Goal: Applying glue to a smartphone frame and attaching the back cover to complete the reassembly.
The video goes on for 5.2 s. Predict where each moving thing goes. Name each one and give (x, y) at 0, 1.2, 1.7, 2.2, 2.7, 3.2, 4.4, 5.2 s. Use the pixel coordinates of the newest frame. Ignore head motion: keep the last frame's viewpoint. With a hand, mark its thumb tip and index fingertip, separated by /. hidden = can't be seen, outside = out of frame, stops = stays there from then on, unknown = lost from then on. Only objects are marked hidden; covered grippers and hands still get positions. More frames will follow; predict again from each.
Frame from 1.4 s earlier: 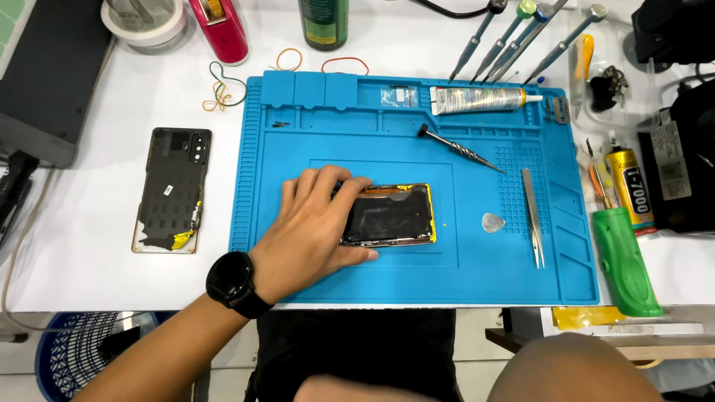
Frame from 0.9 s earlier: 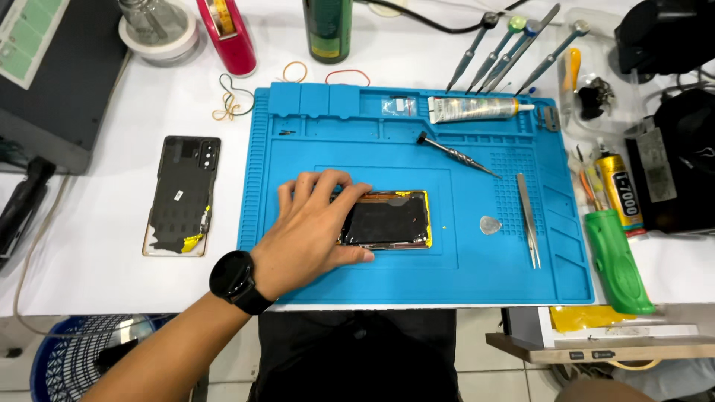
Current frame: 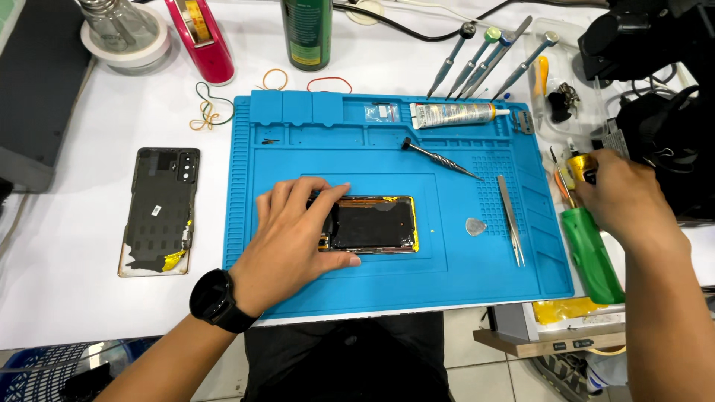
yellow T-7000 glue tube: (584, 171) (342, 141) (329, 98) (307, 63) (350, 64) (355, 68) (353, 72) outside
small white glue cap with pin: (572, 146) (350, 148) (322, 120) (274, 91) (335, 153) (341, 151) (347, 167) (336, 158)
left hand: (359, 264)/(345, 186) (366, 163)/(371, 157) (336, 144)/(346, 146) (308, 126)/(314, 124) (365, 186)/(350, 182) (362, 178)/(353, 186) (377, 201)/(373, 213) (370, 195)/(371, 219)
right hand: (582, 187)/(593, 165) (422, 200)/(396, 170) (389, 193)/(367, 175) (427, 159)/(389, 138) (431, 138)/(407, 152) (428, 142)/(403, 156) (444, 135)/(410, 162) (468, 135)/(440, 160)

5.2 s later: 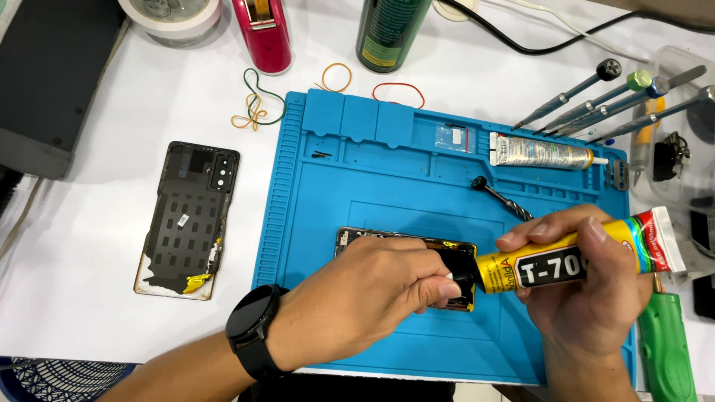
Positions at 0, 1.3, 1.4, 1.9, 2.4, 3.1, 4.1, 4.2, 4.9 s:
yellow T-7000 glue tube: (575, 258) (580, 262) (567, 267) (527, 275) (524, 276) (522, 278) (510, 280) (510, 280) (501, 281)
small white glue cap with pin: (449, 277) (386, 178) (383, 174) (384, 171) (384, 173) (389, 178) (406, 201) stops
left hand: (455, 285)/(443, 303) (392, 189)/(392, 197) (389, 184)/(391, 190) (389, 180)/(388, 189) (392, 183)/(390, 193) (396, 190)/(394, 199) (410, 210)/(405, 228) stops
right hand: (592, 221)/(542, 240) (611, 229)/(535, 252) (583, 234)/(520, 256) (487, 256)/(469, 280) (481, 258)/(468, 286) (481, 259)/(468, 288) (472, 260)/(458, 291) (472, 259)/(458, 293) (462, 260)/(449, 292)

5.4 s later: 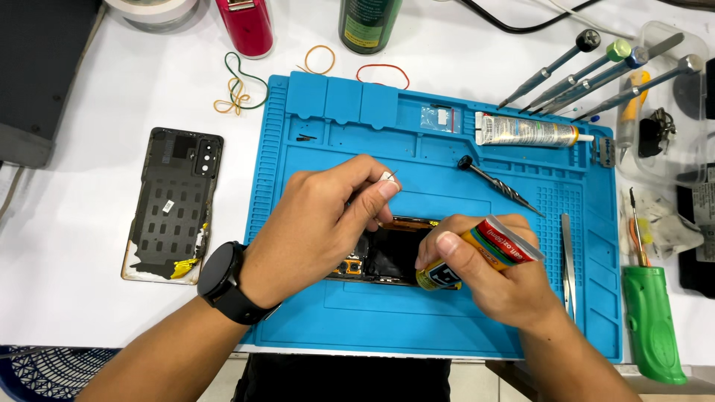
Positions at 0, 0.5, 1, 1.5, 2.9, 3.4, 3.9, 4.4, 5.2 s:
yellow T-7000 glue tube: (476, 256) (467, 257) (453, 257) (439, 256) (402, 258) (386, 260) (369, 258) (348, 257) (330, 248)
small white glue cap with pin: (388, 176) (384, 174) (382, 174) (381, 174) (330, 132) (317, 126) (301, 119) (289, 110) (262, 92)
left hand: (392, 186)/(387, 206) (388, 184)/(383, 202) (385, 184)/(381, 202) (384, 186)/(380, 200) (328, 144)/(352, 158) (311, 138)/(344, 152) (292, 131)/(333, 146) (281, 122)/(320, 139) (254, 102)/(294, 121)
right hand: (437, 234)/(423, 264) (429, 236)/(414, 265) (415, 236)/(401, 266) (402, 236)/(391, 264) (363, 239)/(355, 266) (348, 241)/(342, 267) (329, 240)/(327, 267) (307, 244)/(309, 269) (285, 235)/(292, 261)

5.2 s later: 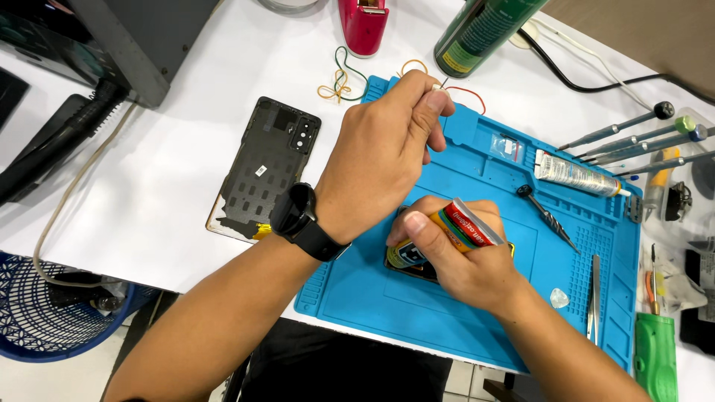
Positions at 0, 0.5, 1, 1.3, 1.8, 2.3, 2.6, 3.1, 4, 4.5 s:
yellow T-7000 glue tube: (444, 236) (445, 225) (447, 216) (450, 210) (454, 201) (456, 189) (458, 185) (463, 178) (475, 185) (488, 189)
left hand: (439, 95)/(445, 119) (438, 93)/(441, 119) (435, 92)/(438, 116) (436, 91)/(437, 114) (431, 88)/(436, 111) (428, 89)/(434, 110) (429, 88)/(435, 109) (429, 89)/(434, 108) (434, 92)/(438, 114) (435, 93)/(440, 115)
right hand: (410, 215)/(395, 242) (414, 203)/(399, 231) (417, 195)/(402, 223) (421, 187)/(407, 217) (424, 177)/(410, 206) (427, 165)/(411, 196) (430, 159)/(412, 190) (437, 153)/(419, 183) (452, 156)/(429, 188) (466, 162)/(443, 188)

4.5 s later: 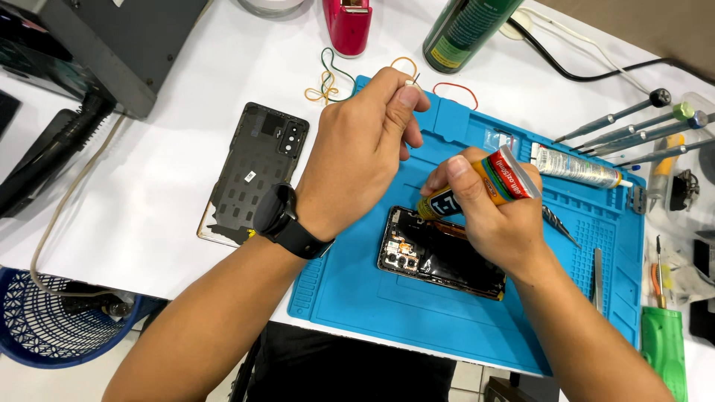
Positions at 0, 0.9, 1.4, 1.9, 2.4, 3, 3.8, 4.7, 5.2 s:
yellow T-7000 glue tube: (476, 186) (494, 194) (504, 199) (512, 204) (523, 206) (537, 210) (547, 214) (562, 218) (574, 221)
small white glue cap with pin: (410, 83) (413, 86) (415, 89) (418, 92) (421, 96) (424, 97) stops
left hand: (413, 92)/(421, 113) (415, 93)/(423, 117) (418, 95)/(423, 119) (421, 98)/(426, 123) (425, 101)/(426, 125) stops
right hand: (452, 160)/(431, 187) (471, 164)/(451, 193) (480, 168)/(457, 196) (491, 172)/(467, 201) (503, 175)/(478, 203) (516, 181)/(487, 205) (529, 185)/(503, 208) (550, 187)/(518, 211) (558, 190)/(528, 212)

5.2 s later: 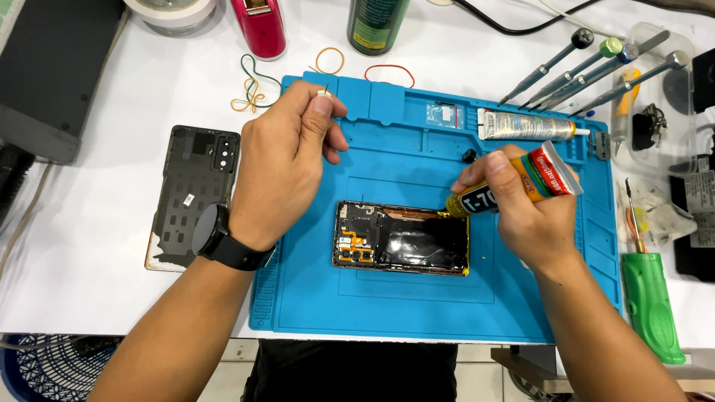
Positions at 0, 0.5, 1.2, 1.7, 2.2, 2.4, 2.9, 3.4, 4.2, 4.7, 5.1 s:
yellow T-7000 glue tube: (512, 184) (519, 185) (529, 193) (542, 197) (542, 200) (544, 204) (546, 216) (549, 227) (546, 243) (544, 252) (544, 256)
small white glue cap with pin: (324, 94) (325, 96) (325, 95) (326, 96) (330, 99) (357, 121) (443, 242) (452, 248) (455, 251) (456, 249) (455, 242)
left hand: (323, 97)/(340, 120) (325, 98)/(340, 121) (326, 100)/(342, 120) (326, 99)/(342, 123) (333, 102)/(348, 123) (362, 132)/(372, 152) (438, 250)/(422, 254) (447, 254)/(435, 256) (453, 258)/(434, 263) (454, 257)/(434, 262) (453, 246)/(439, 255)
right hand: (489, 156)/(468, 183) (494, 156)/(474, 184) (514, 164)/(492, 188) (523, 167)/(499, 192) (529, 171)/(506, 194) (531, 176)/(506, 199) (535, 188)/(509, 211) (534, 199)/(505, 220) (531, 217)/(500, 238) (527, 225)/(499, 246) (528, 230)/(498, 250)

